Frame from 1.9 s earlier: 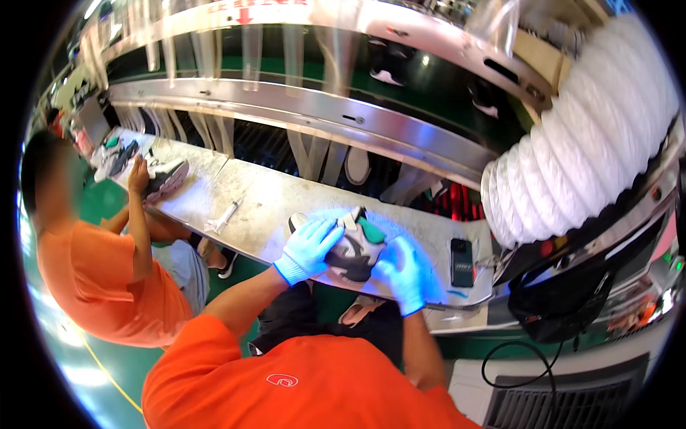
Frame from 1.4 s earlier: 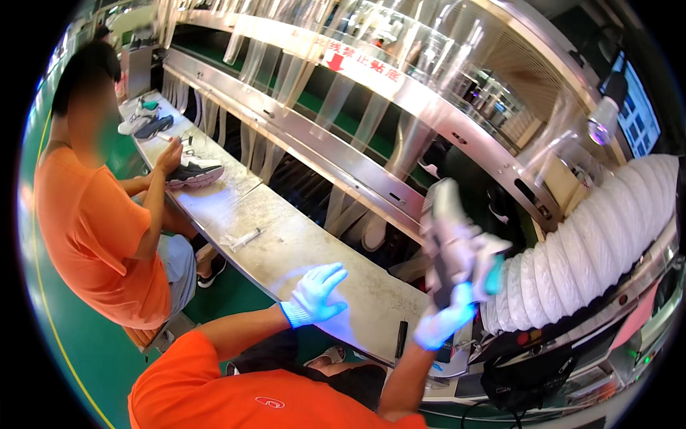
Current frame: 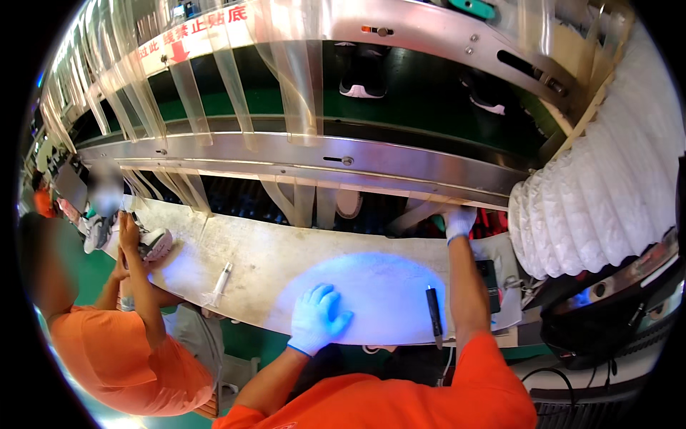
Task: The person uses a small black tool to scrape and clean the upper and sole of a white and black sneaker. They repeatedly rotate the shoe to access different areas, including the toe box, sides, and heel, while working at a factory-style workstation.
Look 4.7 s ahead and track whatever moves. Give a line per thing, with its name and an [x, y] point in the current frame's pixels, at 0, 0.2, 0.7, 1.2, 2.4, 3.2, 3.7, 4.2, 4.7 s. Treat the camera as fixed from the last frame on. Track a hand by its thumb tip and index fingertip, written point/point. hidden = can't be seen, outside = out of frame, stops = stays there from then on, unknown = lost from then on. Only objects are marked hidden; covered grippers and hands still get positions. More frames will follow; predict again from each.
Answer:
white and black sneaker with teal last: [441, 221] [439, 227] [430, 247] [365, 329] [340, 299] [363, 303] [381, 329] [378, 348] [373, 344]
black and pink shoe sole: hidden hidden hidden hidden [412, 233] [391, 337] [397, 370] [386, 387] [388, 382]
left hand: [344, 314]/[331, 294] [338, 312]/[319, 285] [352, 317]/[342, 298] [341, 332]/[342, 309] [355, 332]/[324, 302] [365, 333]/[367, 301] [380, 360]/[382, 359] [389, 396]/[371, 385] [388, 392]/[370, 386]
right hand: [447, 195]/[456, 189] [447, 245]/[458, 235] [436, 248]/[438, 250] [384, 328]/[374, 316] [412, 303]/[413, 296] [397, 362]/[404, 354] [412, 363]/[413, 348] [387, 389]/[399, 381] [388, 384]/[400, 380]

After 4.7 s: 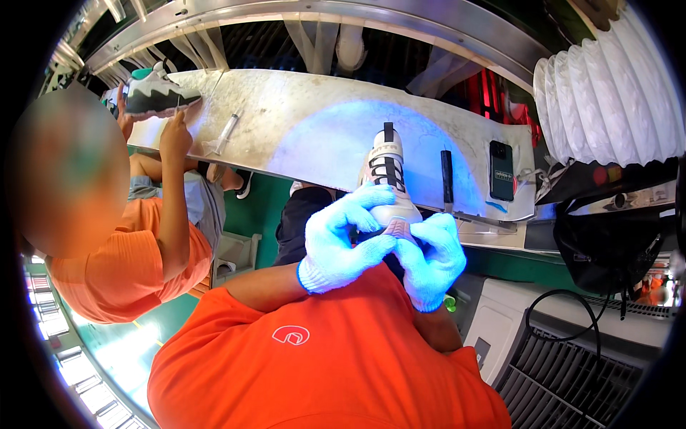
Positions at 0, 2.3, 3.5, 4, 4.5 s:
white and black sneaker with teal last: [387, 177] [383, 174] [367, 171] [360, 160] [358, 153]
black and pink shoe sole: [394, 231] [352, 218] [356, 208] [348, 193] [347, 181]
left hand: [392, 243]/[374, 230] [354, 241]/[367, 199] [350, 208]/[340, 170] [335, 195]/[330, 155] [333, 181]/[325, 140]
right hand: [393, 237]/[408, 231] [350, 230]/[391, 193] [339, 220]/[375, 189] [328, 205]/[362, 169] [336, 197]/[372, 175]

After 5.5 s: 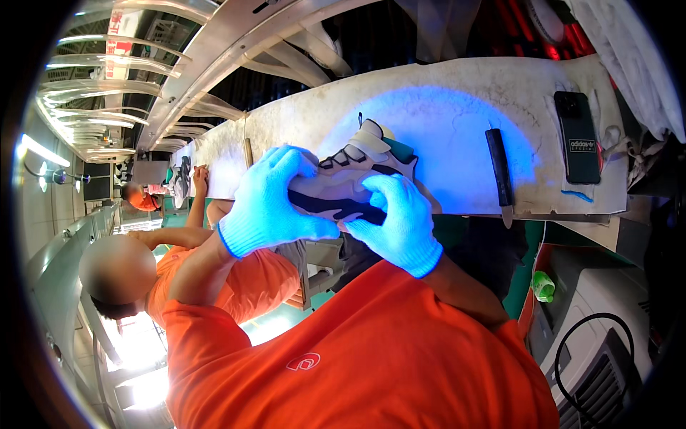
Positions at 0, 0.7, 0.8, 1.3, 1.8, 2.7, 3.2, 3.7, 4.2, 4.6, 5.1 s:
white and black sneaker with teal last: [354, 175] [357, 172] [358, 172] [354, 171] [361, 165] [410, 193] [423, 213] [354, 239] [375, 235] [406, 234] [405, 241]
black and pink shoe sole: [341, 210] [347, 207] [348, 208] [352, 207] [332, 209] [411, 196] [437, 251] [346, 286] [367, 311] [409, 324] [413, 320]
left hand: [332, 226]/[310, 176] [338, 218]/[320, 178] [339, 218]/[321, 180] [330, 207]/[320, 139] [366, 205]/[337, 163] [398, 258]/[396, 225] [425, 276]/[424, 242] [369, 307]/[341, 276] [358, 316]/[356, 301] [401, 346]/[400, 309] [418, 335]/[405, 293]
right hand: [344, 223]/[367, 183] [360, 223]/[384, 177] [360, 224]/[384, 177] [356, 218]/[376, 174] [350, 216]/[366, 175] [418, 236]/[445, 187] [418, 305]/[486, 203] [331, 293]/[331, 250] [355, 323]/[360, 266] [398, 341]/[396, 315] [404, 344]/[409, 318]

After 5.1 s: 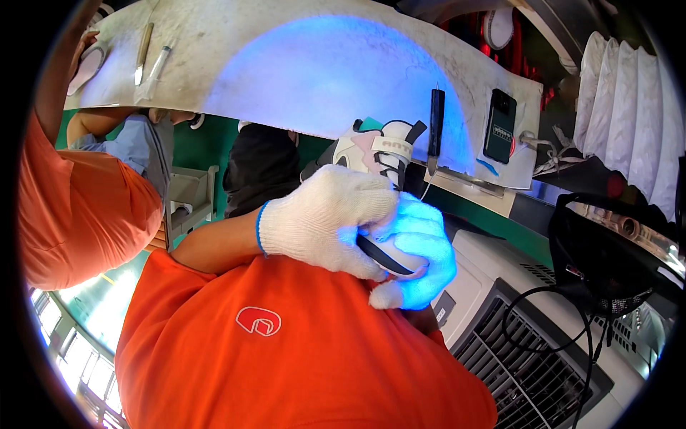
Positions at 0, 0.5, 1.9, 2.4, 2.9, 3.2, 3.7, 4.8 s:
white and black sneaker with teal last: [373, 166] [370, 159] [371, 138] [348, 90] [356, 107] [351, 103] [352, 99] [337, 106]
black and pink shoe sole: [381, 255] [384, 257] [385, 223] [387, 165] [346, 143] [348, 144] [357, 148] [326, 138]
left hand: [378, 273]/[365, 226] [377, 269]/[379, 229] [384, 232]/[396, 184] [378, 165]/[395, 131] [311, 152]/[322, 75] [326, 151]/[324, 119] [336, 157]/[337, 127] [339, 71]/[350, 45]
right hand: [368, 284]/[397, 250] [370, 265]/[392, 242] [375, 265]/[391, 254] [374, 174]/[396, 133] [373, 164]/[394, 125] [371, 157]/[392, 118] [369, 164]/[389, 124] [392, 130]/[419, 111]

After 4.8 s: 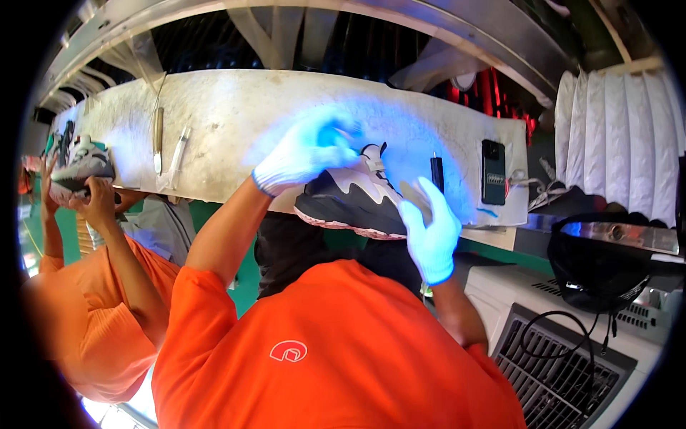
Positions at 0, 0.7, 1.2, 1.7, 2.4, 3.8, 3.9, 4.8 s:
white and black sneaker with teal last: [354, 191] [393, 158] [406, 165] [423, 203] [434, 203] [351, 251] stops
black and pink shoe sole: [348, 220] [421, 168] [439, 164] [449, 210] [460, 206] [347, 279] [348, 283] [346, 291]
left hand: [352, 161]/[356, 133] [376, 202]/[389, 131] [403, 188]/[397, 117] [409, 235]/[412, 166] [405, 237]/[414, 160] [348, 294]/[327, 243] [341, 293]/[324, 243] [340, 297]/[331, 280]
right hand: [402, 204]/[422, 182] [407, 130]/[383, 115] [449, 190]/[459, 106] [480, 228]/[469, 142] [448, 240]/[469, 149] [356, 297]/[366, 269] [355, 296]/[367, 270] [348, 301]/[359, 278]

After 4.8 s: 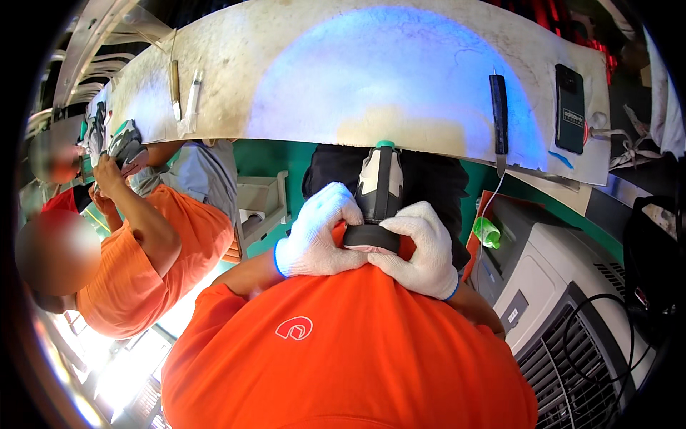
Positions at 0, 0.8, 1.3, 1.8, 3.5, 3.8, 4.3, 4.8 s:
white and black sneaker with teal last: [378, 193] [377, 194] [384, 217] [397, 193] [292, 124] [279, 128] [275, 125] [283, 126]
black and pink shoe sole: [371, 240] [373, 236] [379, 264] [386, 269] [310, 176] [304, 182] [299, 178] [305, 172]
black-handled scraper knife: [498, 120] [498, 120] [498, 120] [498, 120] [370, 106] [342, 109] [337, 106] [355, 115]
left hand: [367, 246]/[353, 226] [369, 245]/[357, 189] [381, 273]/[370, 179] [408, 262]/[363, 177] [312, 206]/[262, 92] [315, 205]/[266, 99] [308, 202]/[264, 105] [304, 206]/[255, 106]
right hand: [373, 252]/[386, 226] [375, 247]/[400, 215] [380, 274]/[413, 174] [389, 273]/[454, 130] outside/[388, 22] [426, 3]/[386, 24] outside/[380, 30] outside/[378, 26]

